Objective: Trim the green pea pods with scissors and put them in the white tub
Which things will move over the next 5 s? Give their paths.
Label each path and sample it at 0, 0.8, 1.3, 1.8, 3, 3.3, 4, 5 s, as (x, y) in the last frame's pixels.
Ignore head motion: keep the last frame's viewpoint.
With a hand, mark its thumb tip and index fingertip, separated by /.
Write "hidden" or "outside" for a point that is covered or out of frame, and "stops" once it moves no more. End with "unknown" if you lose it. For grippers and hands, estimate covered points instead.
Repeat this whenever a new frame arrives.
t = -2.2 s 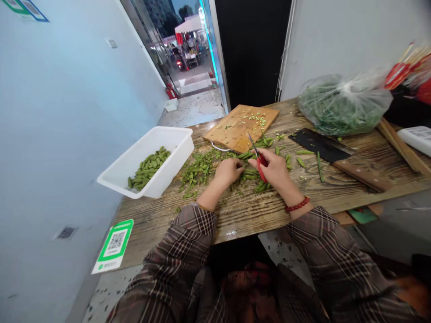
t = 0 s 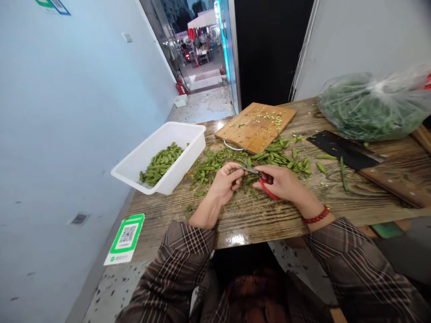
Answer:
red-handled scissors: (260, 176) (269, 170) (270, 166) (263, 175) (263, 174) (261, 177) (264, 174) (271, 162)
left hand: (247, 171)/(241, 169) (242, 169)/(239, 170) (250, 181)/(252, 180) (247, 169)/(243, 167) (245, 170)/(239, 169) (247, 172)/(241, 170) (239, 167)/(236, 166) (240, 165)/(243, 166)
right hand: (254, 186)/(253, 173) (260, 175)/(260, 165) (261, 171)/(263, 160) (256, 182)/(255, 170) (256, 182)/(255, 170) (253, 186)/(253, 173) (257, 180)/(256, 172) (262, 167)/(264, 158)

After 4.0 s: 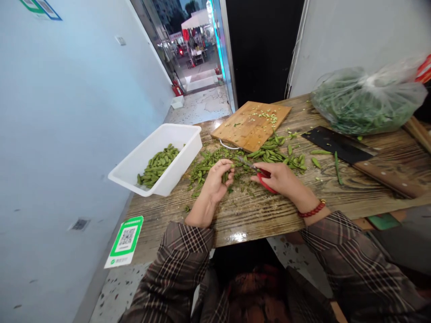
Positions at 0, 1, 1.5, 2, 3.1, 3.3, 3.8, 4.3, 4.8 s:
red-handled scissors: (259, 172) (265, 160) (257, 174) (257, 174) (259, 170) (259, 169) (258, 175) (258, 166) (282, 152)
handful of green pea pods: (226, 177) hidden hidden hidden (226, 177) (224, 177) (230, 182) (216, 172) hidden
left hand: (233, 166)/(231, 165) (236, 164)/(238, 164) (239, 167)/(234, 168) (242, 168)/(241, 172) (234, 165)/(231, 166) (232, 165)/(229, 165) (239, 168)/(236, 170) (224, 160)/(222, 165) (163, 147)/(156, 139)
right hand: (253, 178)/(252, 170) (257, 165)/(259, 156) (251, 183)/(249, 171) (251, 182)/(250, 173) (252, 177)/(253, 166) (252, 177)/(253, 166) (250, 182)/(250, 170) (252, 173)/(252, 163) (274, 151)/(274, 144)

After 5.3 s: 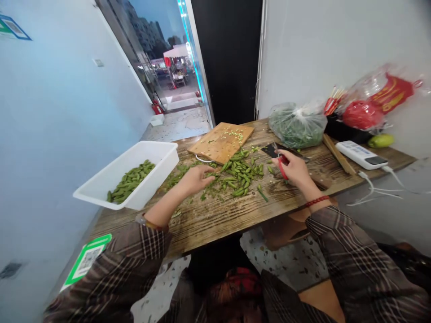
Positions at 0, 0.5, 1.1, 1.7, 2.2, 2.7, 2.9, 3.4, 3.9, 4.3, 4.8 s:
red-handled scissors: (280, 159) (246, 171) (240, 154) (226, 156) (218, 170) (220, 173) (217, 172) (217, 178) (218, 180) (220, 175) (218, 179)
pile of green pea pods: (240, 173) (235, 174) (229, 177) (229, 194) stops
green pea pod: hidden hidden hidden (204, 175) (211, 178) (209, 178) (199, 175) (203, 179) (203, 179) (190, 174) (194, 173)
left hand: (214, 178)/(216, 173) (231, 196)/(237, 192) (209, 182)/(212, 183) (202, 176)/(204, 179) (209, 178)/(213, 181) (209, 180)/(212, 181) (203, 177)/(203, 175) (206, 177)/(208, 176) (208, 179)/(209, 183) (192, 173)/(190, 173) (195, 174)/(192, 174)
right hand: (273, 160)/(276, 152) (242, 170)/(243, 160) (235, 157)/(236, 148) (218, 160)/(218, 152) (213, 178)/(209, 168) (215, 179)/(209, 167) (214, 181)/(210, 168) (214, 187)/(208, 174) (215, 187)/(210, 178) (215, 182)/(214, 173) (214, 188)/(213, 179)

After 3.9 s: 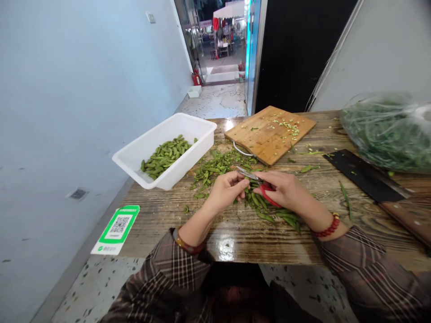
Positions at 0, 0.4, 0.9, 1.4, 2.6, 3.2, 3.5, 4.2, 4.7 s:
green pea pod: (244, 179) (230, 168) (235, 168) (235, 169) hidden hidden hidden hidden hidden
left hand: (253, 181)/(249, 184) (234, 169)/(229, 166) (236, 171)/(231, 167) (239, 173)/(232, 170) (245, 182)/(244, 180) (236, 171)/(238, 175) (250, 182)/(248, 181) (249, 179)/(244, 175) (252, 182)/(246, 183)
right hand: (257, 192)/(251, 177) (259, 185)/(258, 172) (255, 193)/(254, 179) (255, 192)/(254, 179) (256, 200)/(253, 190) (258, 196)/(250, 185) (257, 199)/(250, 190) (257, 192)/(254, 178) (256, 194)/(254, 181)

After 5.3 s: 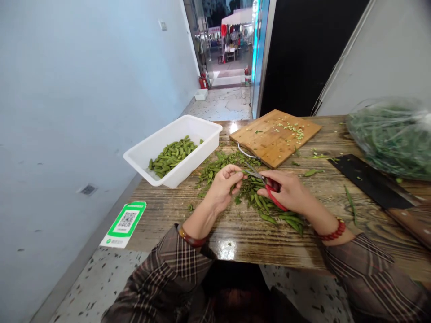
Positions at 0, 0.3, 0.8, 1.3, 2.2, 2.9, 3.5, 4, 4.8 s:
red-handled scissors: (267, 182) (266, 183) (279, 172) (277, 171) (273, 179) (270, 185) (271, 179) (279, 174) (278, 176)
left hand: (246, 174)/(240, 173) (251, 178)/(245, 177) (241, 170)/(238, 174) (270, 193)/(275, 187) (253, 179)/(250, 180) (256, 179)/(249, 182) (253, 175)/(246, 173) (245, 168)/(243, 172) (258, 180)/(258, 182)
right hand: (259, 194)/(258, 177) (259, 193)/(258, 179) (269, 178)/(269, 167) (269, 177)/(268, 165) (264, 189)/(261, 174) (263, 193)/(261, 182) (261, 190)/(260, 177) (268, 182)/(268, 171) (269, 182)/(267, 169)

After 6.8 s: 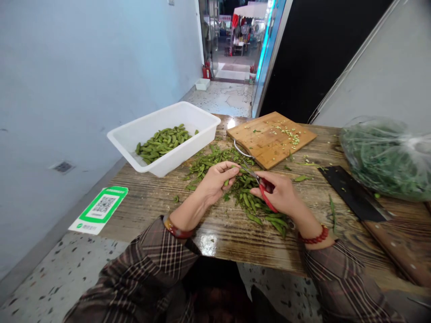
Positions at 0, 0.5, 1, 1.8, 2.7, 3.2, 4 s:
red-handled scissors: (261, 183) (260, 183) (271, 174) (266, 179) (260, 184) (263, 185) (259, 182)
handful of green pea pods: (227, 182) (229, 180) hidden hidden hidden hidden (235, 187)
left hand: (242, 170)/(240, 170) (242, 169)/(239, 170) (243, 176)/(243, 172) (245, 171)/(238, 169) (252, 179)/(246, 178) (249, 176)/(243, 174) (249, 175)/(241, 174)
right hand: (251, 191)/(252, 178) (251, 192)/(252, 180) (262, 180)/(263, 168) (257, 186)/(258, 173) (253, 193)/(252, 185) (253, 189)/(253, 182) (250, 192)/(251, 177)

